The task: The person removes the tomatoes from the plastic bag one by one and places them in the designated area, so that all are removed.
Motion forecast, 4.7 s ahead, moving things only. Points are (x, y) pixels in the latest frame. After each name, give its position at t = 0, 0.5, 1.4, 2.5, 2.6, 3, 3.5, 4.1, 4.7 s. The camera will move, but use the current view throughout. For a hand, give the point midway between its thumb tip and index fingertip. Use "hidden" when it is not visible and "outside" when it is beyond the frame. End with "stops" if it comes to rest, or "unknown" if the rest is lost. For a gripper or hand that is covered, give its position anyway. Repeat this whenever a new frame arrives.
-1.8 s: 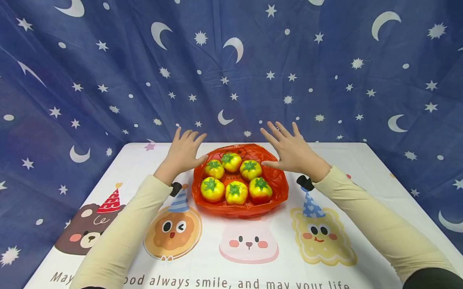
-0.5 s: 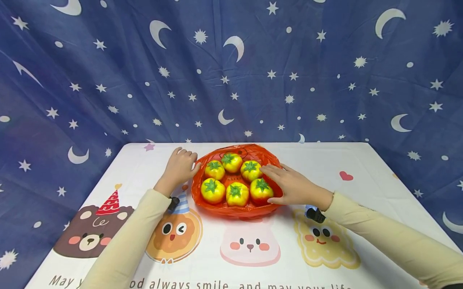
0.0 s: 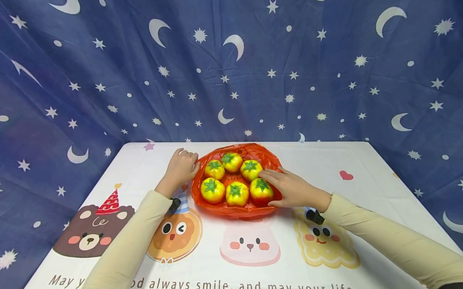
yellow-red tomato with green top: (261, 191) (261, 191) (261, 191) (261, 191) (261, 191) (261, 191) (261, 190) (264, 188) (268, 180)
right hand: (263, 189) (262, 191) (263, 190) (265, 185) (265, 186) (264, 188) (264, 186) (266, 186) (271, 178)

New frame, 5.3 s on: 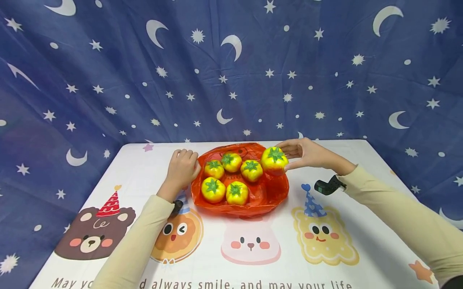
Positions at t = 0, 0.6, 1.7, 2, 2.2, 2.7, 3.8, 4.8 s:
yellow-red tomato with green top: (275, 161) (285, 142) (295, 132) (296, 135) (297, 138) (297, 145) (301, 149) (301, 152)
right hand: (279, 158) (290, 139) (301, 130) (301, 133) (302, 136) (302, 143) (305, 148) (303, 151)

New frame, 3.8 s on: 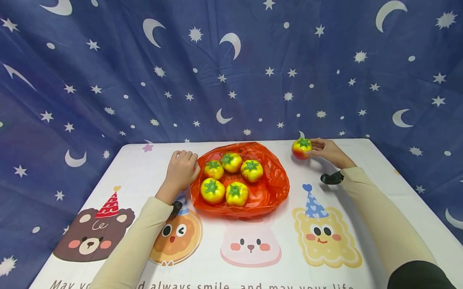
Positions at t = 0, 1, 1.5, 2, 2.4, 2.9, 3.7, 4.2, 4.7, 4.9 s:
right hand: (306, 147) (305, 150) (305, 150) (307, 149) (311, 148) (318, 147) (323, 146) (315, 145) (299, 148) (290, 149)

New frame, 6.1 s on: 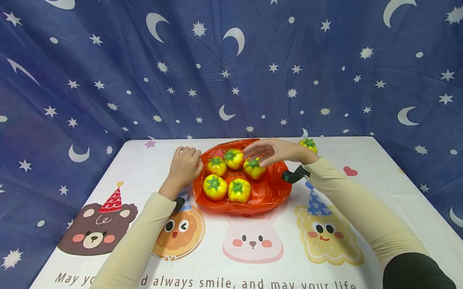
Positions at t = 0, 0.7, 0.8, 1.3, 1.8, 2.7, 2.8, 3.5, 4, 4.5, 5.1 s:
right hand: (250, 159) (241, 172) (241, 174) (241, 181) (239, 185) (240, 187) (240, 187) (240, 188) (240, 187) (242, 184) (246, 176)

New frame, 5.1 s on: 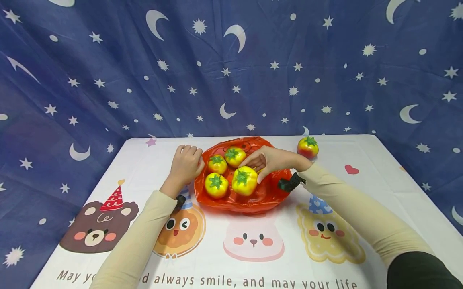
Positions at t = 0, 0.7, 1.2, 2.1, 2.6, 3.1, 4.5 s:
yellow-red tomato with green top: (245, 181) (255, 169) (266, 160) (288, 140) (298, 131) (308, 125) (328, 131)
right hand: (247, 174) (256, 162) (269, 154) (294, 135) (304, 128) (314, 123) (333, 129)

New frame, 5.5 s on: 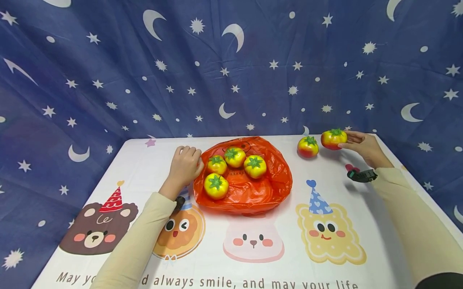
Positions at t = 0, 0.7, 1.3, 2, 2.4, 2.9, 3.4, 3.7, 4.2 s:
right hand: (340, 137) (337, 143) (337, 145) (338, 144) (339, 144) (345, 143) (352, 139) (351, 133) (336, 124)

